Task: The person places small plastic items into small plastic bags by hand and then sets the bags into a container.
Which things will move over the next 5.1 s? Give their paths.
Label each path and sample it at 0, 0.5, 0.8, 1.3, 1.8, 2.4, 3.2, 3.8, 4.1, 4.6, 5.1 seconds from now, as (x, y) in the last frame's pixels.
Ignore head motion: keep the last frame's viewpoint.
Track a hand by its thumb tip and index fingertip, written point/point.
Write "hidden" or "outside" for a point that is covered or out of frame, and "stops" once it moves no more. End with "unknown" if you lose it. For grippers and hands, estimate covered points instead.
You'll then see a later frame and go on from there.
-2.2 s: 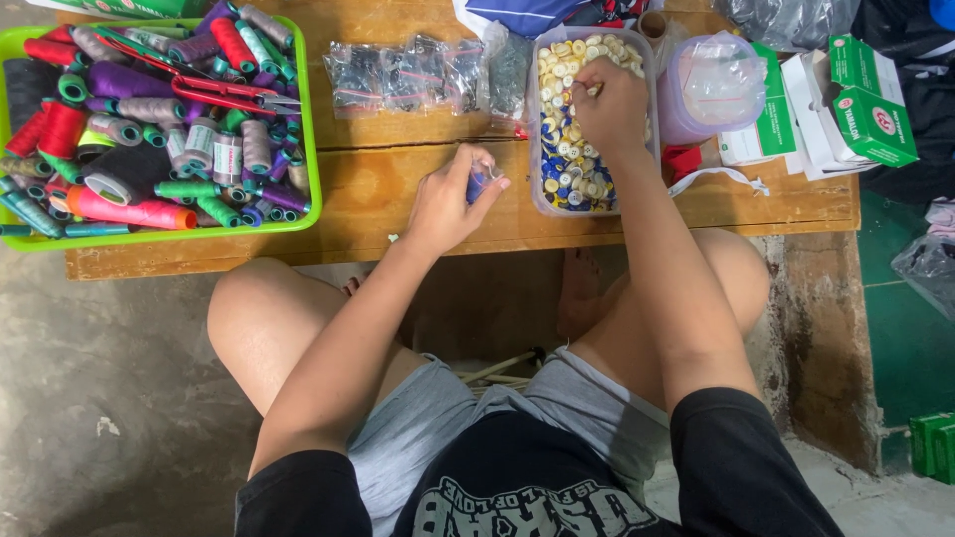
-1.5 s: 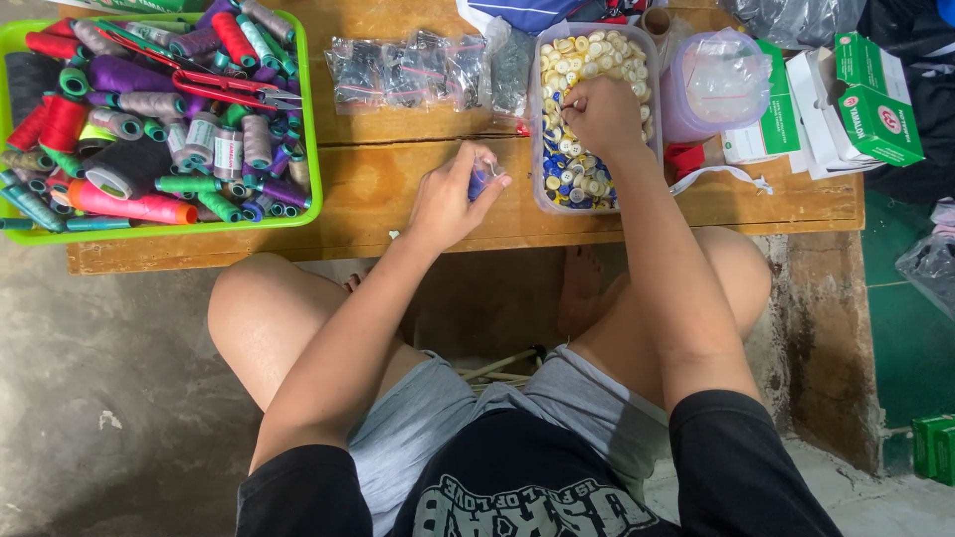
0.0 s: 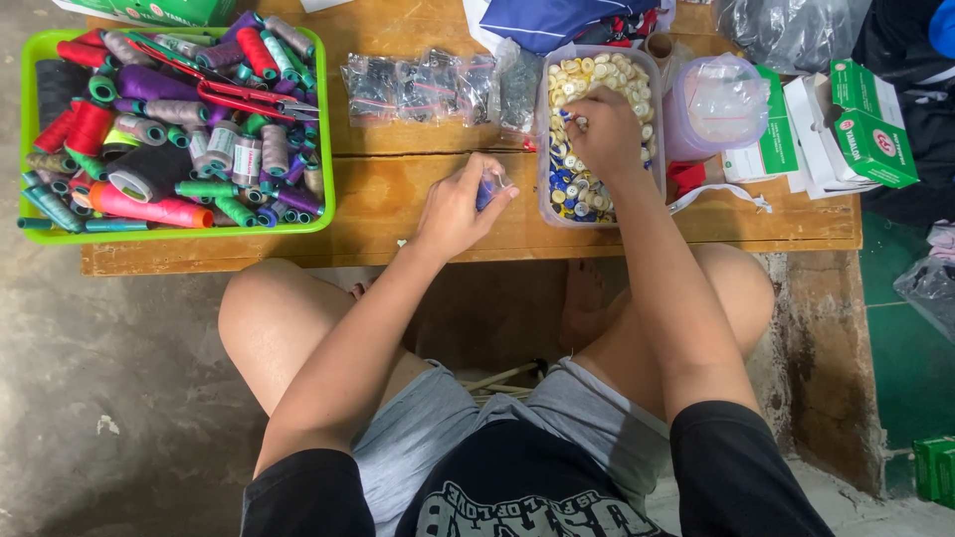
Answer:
small clear plastic bag of blue buttons: (489, 191) (487, 188) (484, 188) (486, 187) (489, 189) (490, 190) (491, 191) (492, 195) (494, 192) (505, 195) (534, 214)
small blue button: hidden hidden hidden (578, 120) (507, 172) (496, 180) hidden hidden hidden hidden hidden
left hand: (512, 190)/(495, 173) (511, 191)/(493, 172) (509, 191)/(494, 171) (511, 189)/(494, 171) (512, 194)/(496, 173) (510, 197)/(493, 174) (511, 198)/(491, 180) (513, 197)/(500, 182) (513, 194)/(502, 181) (537, 203)/(513, 176) (568, 225)/(547, 195)
right hand: (570, 121)/(564, 105) (571, 120)/(570, 111) (573, 116)/(573, 113) (577, 116)/(580, 108) (509, 175)/(503, 162) (503, 178)/(490, 165) (506, 175)/(493, 158) (648, 149)/(648, 116) (627, 183)/(634, 146) (604, 191)/(605, 154) (588, 188)/(585, 162)

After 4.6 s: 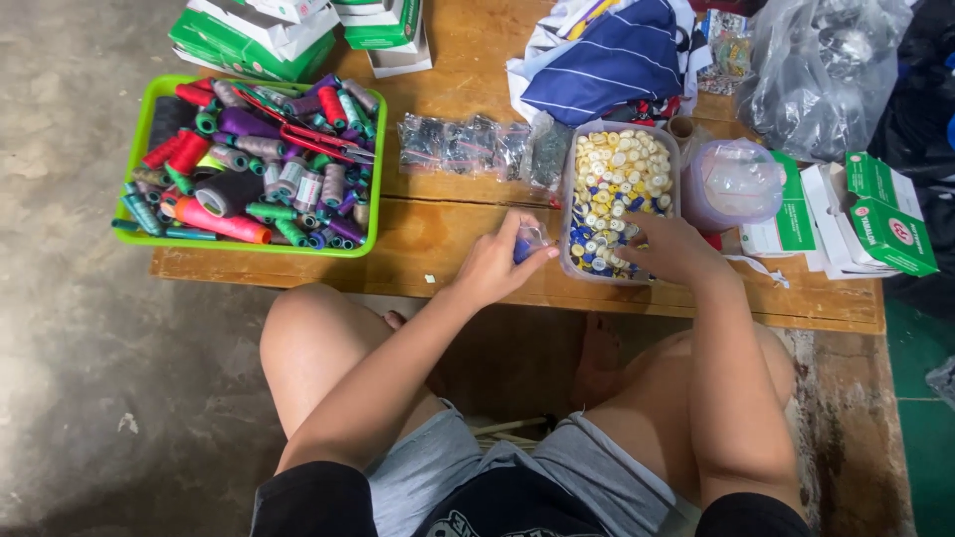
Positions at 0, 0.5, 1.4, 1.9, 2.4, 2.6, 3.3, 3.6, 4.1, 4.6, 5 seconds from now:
small clear plastic bag of blue buttons: (527, 243) (550, 260) (552, 248) (525, 244) (521, 245) (522, 243) (601, 188) (588, 201) (556, 206) stops
left hand: (555, 252)/(535, 227) (581, 273)/(564, 245) (575, 256)/(561, 237) (546, 254)/(533, 234) (539, 255)/(526, 236) (544, 254)/(528, 236) (631, 199)/(620, 179) (613, 214)/(604, 188) (573, 216)/(572, 190) (571, 217)/(573, 194) (567, 216)/(565, 191)
right hand: (619, 249)/(622, 217) (605, 245)/(604, 222) (588, 254)/(587, 239) (598, 242)/(595, 242) (604, 240)/(598, 246) (608, 234)/(601, 236) (656, 174)/(657, 159) (655, 187)/(646, 177) (624, 207)/(619, 206) (585, 247)/(587, 245) (590, 235)/(596, 238)

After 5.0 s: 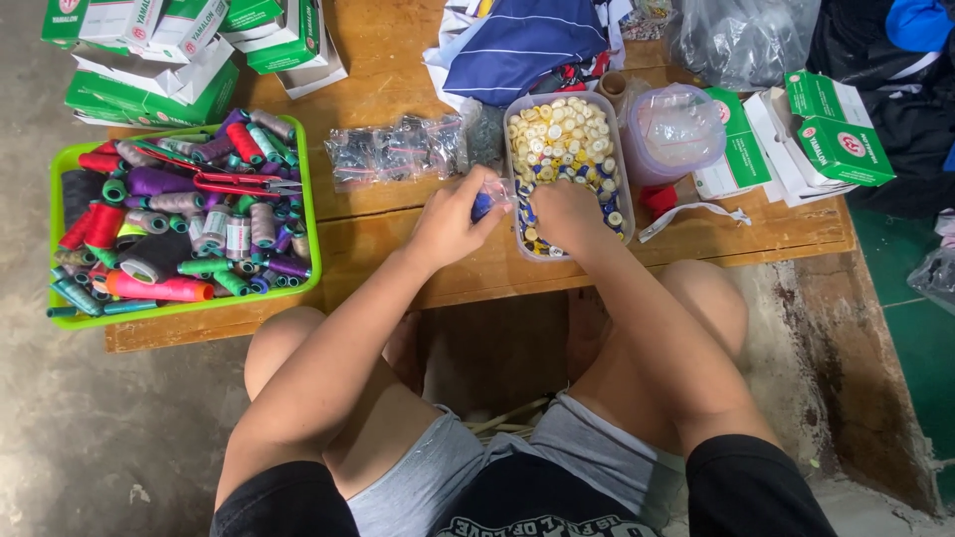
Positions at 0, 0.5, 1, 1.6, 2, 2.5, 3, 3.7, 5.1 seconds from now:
small clear plastic bag of blue buttons: (488, 201) (488, 205) (489, 211) (492, 205) (482, 204) (483, 207) (484, 210) (481, 210) (520, 213)
small blue button: hidden (534, 166) (505, 197) hidden hidden hidden hidden hidden hidden
left hand: (506, 208)/(498, 182) (503, 215)/(496, 191) (513, 219)/(501, 193) (513, 212)/(500, 190) (516, 209)/(490, 184) (512, 216)/(489, 193) (510, 219)/(491, 195) (505, 221)/(487, 195) (548, 225)/(530, 199)
right hand: (541, 217)/(548, 219) (540, 167)/(535, 165) (515, 200)/(504, 196) (558, 196)/(544, 203) (546, 207)/(536, 198) (549, 182)/(542, 185) (527, 204)/(522, 196) (522, 181)/(520, 174) (544, 175)/(538, 172)

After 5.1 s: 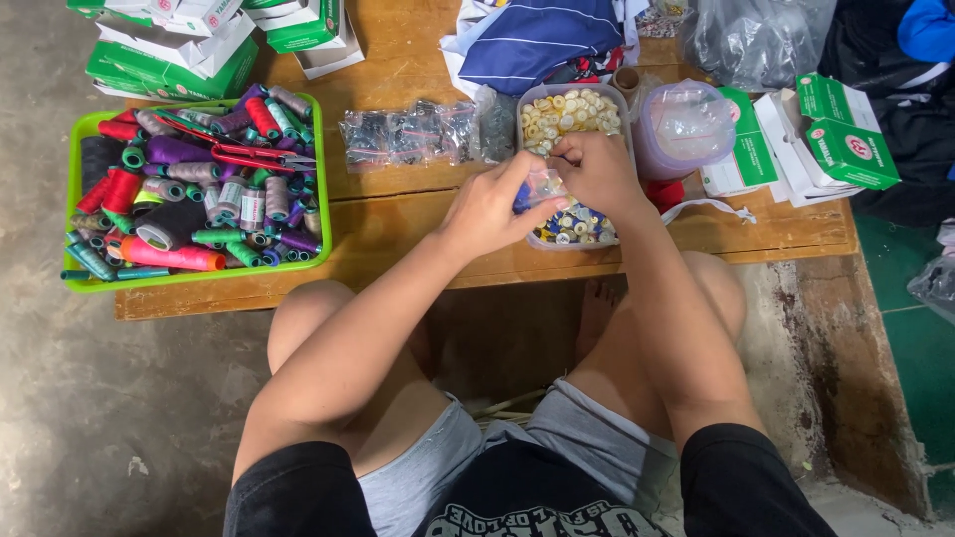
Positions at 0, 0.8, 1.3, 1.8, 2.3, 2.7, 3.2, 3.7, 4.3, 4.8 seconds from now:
small clear plastic bag of blue buttons: (533, 189) (640, 87) (648, 102) (586, 127) (587, 146) (583, 159) (580, 153) (588, 158) (610, 158) (614, 153)
small blue button: hidden hidden (691, 94) (664, 104) (607, 142) (601, 149) hidden hidden hidden hidden
left hand: (560, 203)/(543, 176) (706, 91)/(670, 66) (700, 110)/(673, 94) (613, 148)/(596, 124) (621, 169)/(594, 145) (599, 184)/(594, 166) (595, 178)/(589, 161) (601, 173)/(604, 155) (614, 182)/(617, 171) (623, 181)/(633, 169)
right hand: (556, 159)/(550, 156) (597, 170)/(619, 188) (706, 90)/(699, 97) (670, 101)/(665, 102) (616, 139)/(611, 137) (614, 142)/(605, 141) (641, 129)/(635, 118) (619, 136)/(604, 129) (646, 128)/(643, 130) (642, 132)/(645, 131)

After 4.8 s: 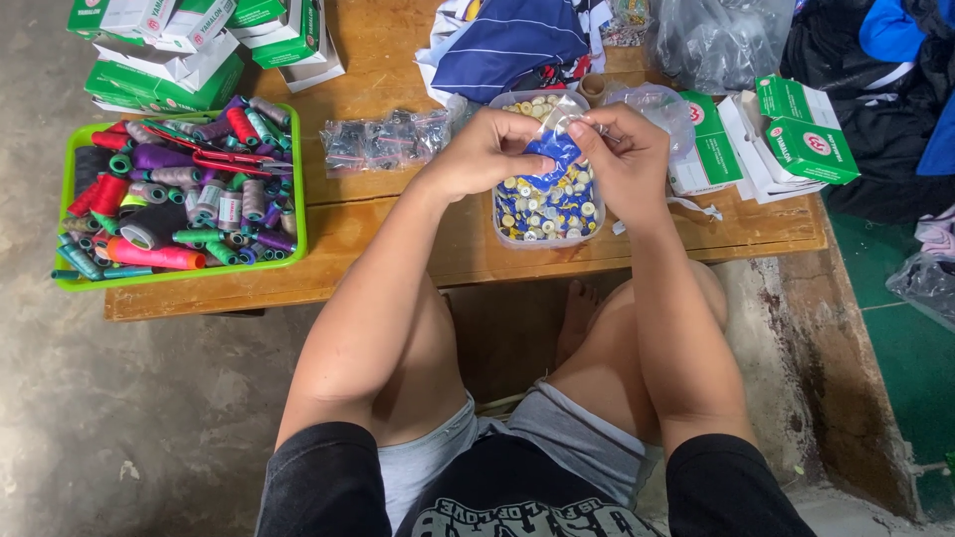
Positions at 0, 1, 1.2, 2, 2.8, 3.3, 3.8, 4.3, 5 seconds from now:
small clear plastic bag of blue buttons: (554, 145) (539, 144) (535, 145) (544, 153) (531, 147) (401, 171) (417, 184) (462, 208) (484, 217)
left hand: (561, 170)/(569, 158) (563, 176)/(567, 133) (561, 170)/(566, 132) (574, 171)/(554, 158) (566, 164)/(547, 145) (430, 178)/(413, 171) (450, 191)/(436, 177) (485, 214)/(471, 199) (503, 221)/(486, 217)
right hand: (580, 125)/(583, 124) (563, 121)/(556, 131) (550, 140)/(545, 140) (564, 132)/(541, 142) (594, 114)/(568, 104) (621, 99)/(613, 80) (534, 139)/(538, 131) (546, 179)/(540, 163) (594, 169)/(591, 163)

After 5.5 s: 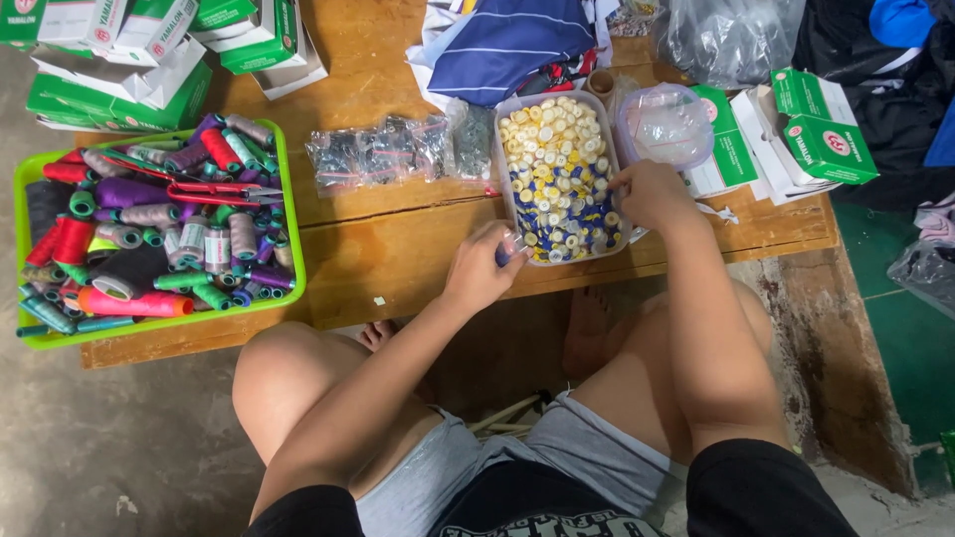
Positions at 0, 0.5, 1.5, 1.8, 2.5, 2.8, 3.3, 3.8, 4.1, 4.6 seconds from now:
small clear plastic bag of blue buttons: (507, 251) (508, 251) (463, 232) (456, 237) (452, 243) (455, 244) stops
small blue button: hidden hidden hidden hidden (528, 179) (530, 172) (480, 218) (470, 232) (463, 231) hidden
left hand: (527, 256)/(514, 241) (527, 260)/(512, 245) (491, 229)/(473, 225) (482, 234)/(465, 230) (478, 240)/(460, 235) (480, 238)/(464, 232) (484, 243)/(468, 235) stops
right hand: (629, 197)/(612, 189) (613, 202)/(609, 187) (540, 185)/(528, 180) (538, 189)/(531, 180) (536, 181)/(529, 181) (532, 172)/(529, 170) (487, 229)/(475, 212) (477, 244)/(468, 224) (472, 239)/(464, 222) (467, 230)/(462, 224)

